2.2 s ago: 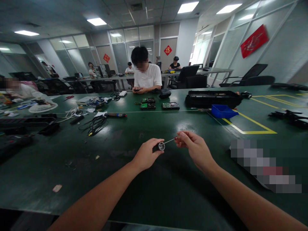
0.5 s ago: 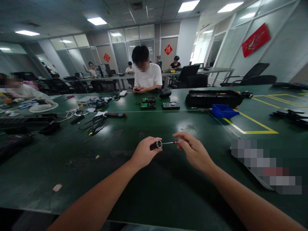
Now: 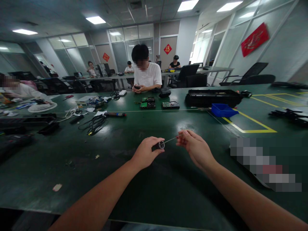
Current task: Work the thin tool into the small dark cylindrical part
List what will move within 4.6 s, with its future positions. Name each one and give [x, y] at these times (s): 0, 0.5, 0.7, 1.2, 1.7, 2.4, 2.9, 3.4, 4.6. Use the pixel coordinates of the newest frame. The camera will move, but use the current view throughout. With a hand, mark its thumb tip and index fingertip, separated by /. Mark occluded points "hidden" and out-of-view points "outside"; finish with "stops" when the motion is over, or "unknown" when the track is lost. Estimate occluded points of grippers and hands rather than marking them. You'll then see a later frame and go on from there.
right hand: [183, 130]/[179, 133] [183, 130]/[180, 133] [182, 131]/[179, 133] [179, 136]/[178, 140] [177, 138]/[174, 136] [176, 137]/[175, 139] [180, 131]/[176, 137] [178, 135]/[175, 137] [182, 129]/[180, 133]

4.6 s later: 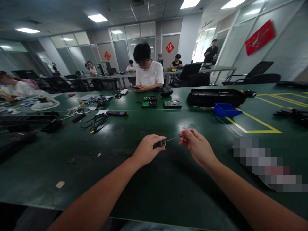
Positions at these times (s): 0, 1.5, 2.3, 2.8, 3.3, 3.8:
small dark cylinder with silver rim: [160, 144] [160, 145] [159, 143] [160, 146] [153, 137] hidden
small round dark insert: hidden hidden hidden [164, 146] [168, 151] [166, 150]
left hand: [163, 148]/[166, 138] [164, 150]/[166, 139] [163, 148]/[165, 138] [162, 150]/[165, 142] [159, 138]/[157, 133] [167, 152]/[168, 149]
right hand: [185, 129]/[182, 133] [182, 134]/[179, 139] [184, 131]/[181, 135] [179, 136]/[178, 139] [180, 135]/[179, 138] [181, 134]/[179, 137]

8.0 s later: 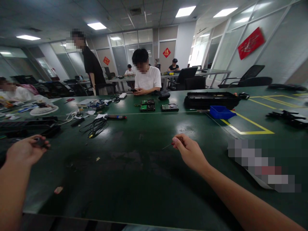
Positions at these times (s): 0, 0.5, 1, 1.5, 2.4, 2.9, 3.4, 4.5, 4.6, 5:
small dark cylinder with silver rim: hidden [136, 141] [156, 150] [158, 146] stops
right hand: [174, 139]/[172, 142] [173, 140]/[172, 143] [173, 141]/[171, 143] [176, 138]/[175, 139] [177, 138]/[175, 138] [176, 138]/[175, 136] [177, 137]/[174, 141] [181, 131]/[178, 138] [183, 131]/[179, 137] [180, 133]/[177, 136]

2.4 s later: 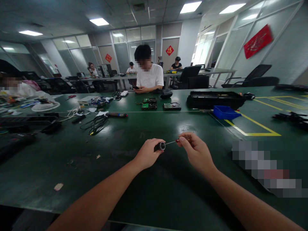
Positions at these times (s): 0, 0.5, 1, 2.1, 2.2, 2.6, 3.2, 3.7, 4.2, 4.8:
right hand: [180, 138]/[178, 137] [179, 138]/[178, 136] [180, 136]/[177, 140] [185, 131]/[181, 137] [186, 131]/[182, 136] [184, 132]/[180, 136] [179, 139]/[176, 140] [180, 137]/[176, 140] [184, 131]/[181, 138] [181, 135]/[178, 139]

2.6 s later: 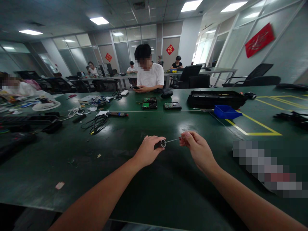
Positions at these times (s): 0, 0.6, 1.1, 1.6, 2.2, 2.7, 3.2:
small round dark insert: hidden hidden hidden hidden [163, 146] [165, 150] [168, 149]
right hand: [184, 132]/[180, 135] [180, 138]/[177, 139] [180, 136]/[176, 140] [184, 130]/[181, 137] [182, 135]/[179, 139] stops

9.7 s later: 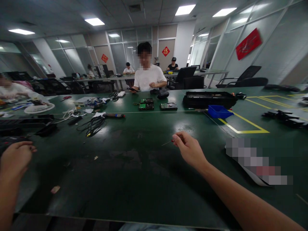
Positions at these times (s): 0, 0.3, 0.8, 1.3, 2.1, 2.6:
small dark cylinder with silver rim: hidden [82, 138] [151, 142] [156, 149] [156, 145] [155, 146]
left hand: [32, 144]/[38, 144] [82, 136]/[87, 130] [154, 148]/[157, 139] [156, 152]/[162, 147] [158, 150]/[161, 139] [159, 151]/[161, 141]

